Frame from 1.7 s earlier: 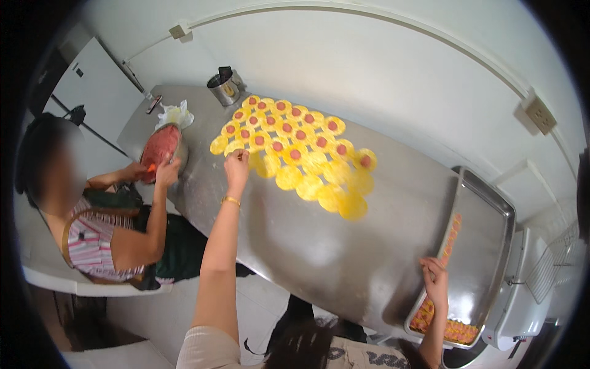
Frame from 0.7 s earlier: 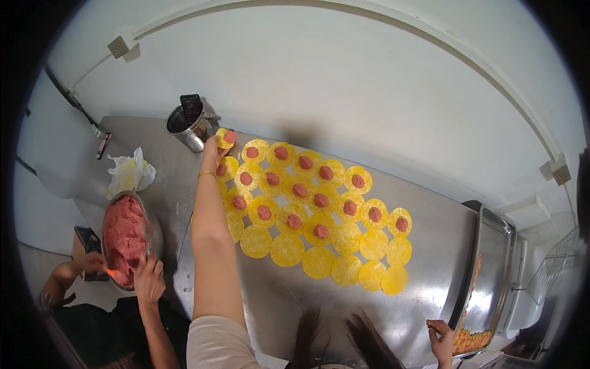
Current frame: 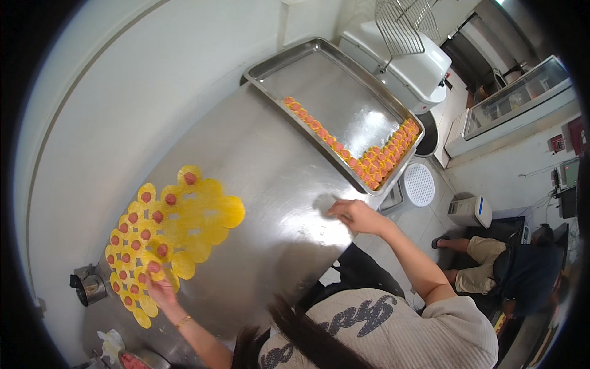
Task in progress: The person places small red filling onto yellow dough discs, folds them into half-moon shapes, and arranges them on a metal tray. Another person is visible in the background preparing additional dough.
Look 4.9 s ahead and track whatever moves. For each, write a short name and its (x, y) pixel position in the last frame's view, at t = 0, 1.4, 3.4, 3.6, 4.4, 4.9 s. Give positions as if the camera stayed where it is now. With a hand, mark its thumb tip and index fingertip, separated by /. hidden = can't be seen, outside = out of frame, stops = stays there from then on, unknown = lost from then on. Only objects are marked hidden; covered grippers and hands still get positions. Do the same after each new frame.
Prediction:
yellow dough wrapper with red filling: (155, 268) (338, 257) (339, 253) (344, 251) (356, 236) (354, 242)
left hand: (144, 273)/(145, 263) (309, 274)/(307, 261) (314, 267)/(312, 256) (316, 263)/(313, 252) (328, 249)/(324, 238) (326, 255)/(323, 245)
right hand: (339, 217)/(328, 212) (338, 148)/(326, 143) (302, 108)/(294, 107) (321, 112)/(314, 111) (364, 171)/(355, 165) (348, 155)/(338, 155)

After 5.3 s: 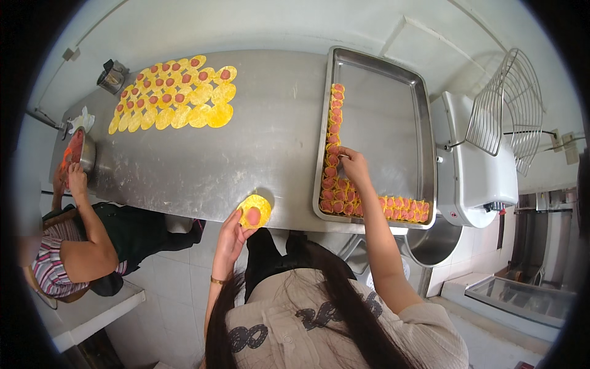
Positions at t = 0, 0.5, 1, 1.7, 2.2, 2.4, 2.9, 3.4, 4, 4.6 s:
yellow dough wrapper with red filling: (254, 213) (250, 215) (250, 214) (259, 194) (267, 190) (270, 190) (271, 193) (271, 192) (269, 184) (267, 189)
left hand: (237, 210)/(248, 205) (233, 212)/(242, 207) (231, 211)/(242, 206) (246, 188)/(254, 186) (255, 200)/(258, 187) (258, 201)/(259, 187) (257, 198)/(259, 187) (259, 195)/(264, 187) (258, 186)/(261, 183) (259, 194)/(257, 188)
right hand: (344, 158)/(340, 149) (342, 137)/(340, 128) (345, 113)/(342, 108) (267, 181)/(265, 183) (278, 189)/(277, 185) (280, 192)/(279, 186) (281, 193)/(280, 185) (281, 190)/(279, 184) (275, 185)/(275, 179) (272, 196)/(273, 182)

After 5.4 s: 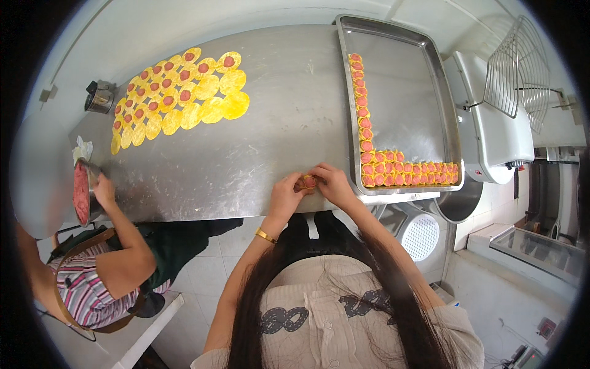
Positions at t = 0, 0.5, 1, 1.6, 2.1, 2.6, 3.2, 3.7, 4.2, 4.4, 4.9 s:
yellow dough wrapper with red filling: (308, 183) (310, 184) (310, 183) (306, 178) (310, 179) (423, 150) (426, 153) (415, 152) stops
yellow dough wrapper with red filling: (229, 62) (229, 62) (229, 62) (229, 62) (229, 62) (229, 62) (229, 62) (229, 62) (229, 62) (229, 62) (305, 128)
left hand: (308, 189)/(303, 177) (307, 190)/(303, 180) (312, 186)/(306, 176) (312, 182)/(308, 172) (301, 182)/(297, 173) (284, 178)/(280, 177) (279, 172)/(275, 175) (244, 121)/(242, 123) (250, 190)/(250, 191) (239, 210)/(239, 209) (286, 149)/(282, 147)
right hand: (319, 181)/(310, 171) (324, 184)/(314, 171) (324, 184)/(316, 170) (322, 178)/(316, 167) (318, 178)/(312, 167) (407, 155)/(402, 144) (403, 163)/(394, 153) (415, 149)/(405, 138) (265, 72)/(253, 63) (253, 73)/(247, 65) (326, 155)/(320, 140)

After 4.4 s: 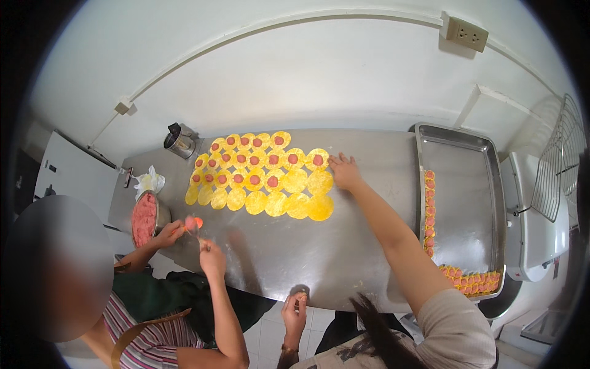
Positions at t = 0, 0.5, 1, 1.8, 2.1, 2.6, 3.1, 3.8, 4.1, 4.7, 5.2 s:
yellow dough wrapper with red filling: (318, 160) (379, 243) (380, 254) (384, 255) (386, 257) (384, 260) (378, 276) (382, 278) (381, 278) (383, 276) (377, 273)
left hand: (304, 296)/(304, 295) (358, 255)/(355, 252) (367, 251)/(363, 247) (374, 254)/(376, 246) (376, 255)/(375, 255) (374, 265)/(371, 257) (373, 278)/(370, 270) (380, 283)/(373, 272) (377, 282)/(374, 272) (376, 276)/(377, 266) (364, 270)/(363, 263)
right hand: (336, 171)/(331, 161) (390, 263)/(388, 249) (386, 251)/(390, 249) (388, 256)/(388, 247) (389, 258)/(392, 250) (389, 261)/(390, 254) (383, 276)/(382, 265) (387, 277)/(381, 269) (386, 278)/(380, 268) (388, 277)/(385, 265) (380, 274)/(378, 264)

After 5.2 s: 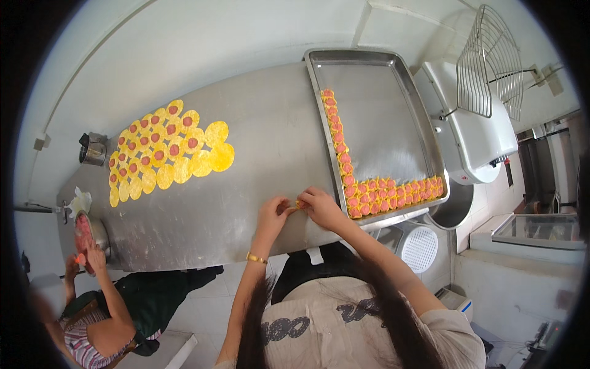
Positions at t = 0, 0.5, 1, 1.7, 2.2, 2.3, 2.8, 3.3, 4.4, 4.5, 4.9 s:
yellow dough wrapper with red filling: (299, 205) (335, 78) (325, 86) stops
yellow dough wrapper with red filling: (174, 109) (174, 109) (174, 109) (174, 109) (181, 105) (195, 100) (280, 174) (285, 189) (290, 188) stops
left hand: (288, 208)/(284, 200) (256, 222)/(250, 218) (255, 223)/(249, 220) (261, 220)/(255, 217) (264, 220)/(260, 217) (262, 219)/(259, 216) (266, 203)/(261, 200) (277, 195)/(273, 194) (282, 190)/(281, 188) (281, 189)/(281, 188) (285, 196)/(283, 191)
right hand: (306, 207)/(300, 197) (330, 87)/(329, 79) (329, 93)/(319, 87) (261, 78)/(253, 72) (204, 107)/(201, 103) (218, 106)/(215, 100) (300, 200)/(296, 183) (300, 184)/(302, 178) (301, 185)/(299, 180) (301, 185)/(299, 179) (301, 192)/(300, 184)

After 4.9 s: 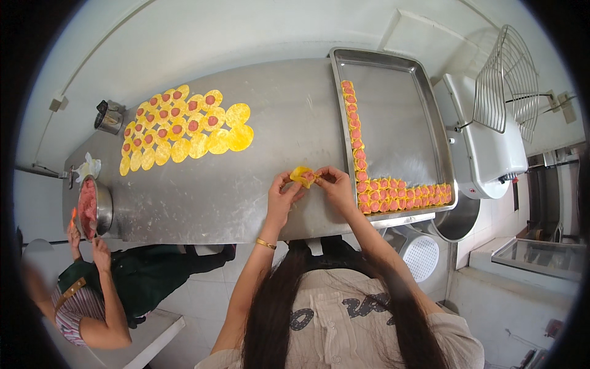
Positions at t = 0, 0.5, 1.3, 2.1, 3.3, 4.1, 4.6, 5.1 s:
yellow dough wrapper with red filling: (305, 176) (310, 199) (314, 202) (314, 199) (312, 192) (344, 77) (344, 81) (347, 81)
left hand: (298, 183)/(296, 178) (311, 205)/(303, 196) (312, 208)/(306, 200) (315, 205)/(311, 194) (311, 198)/(309, 190) (276, 220)/(271, 216) (277, 221)/(272, 216) (283, 219)/(278, 216)
right hand: (314, 182)/(314, 174) (317, 198)/(313, 190) (319, 200)/(313, 196) (325, 202)/(318, 191) (324, 197)/(316, 187) (343, 83)/(337, 78) (352, 91)/(343, 81) (355, 91)/(349, 83)

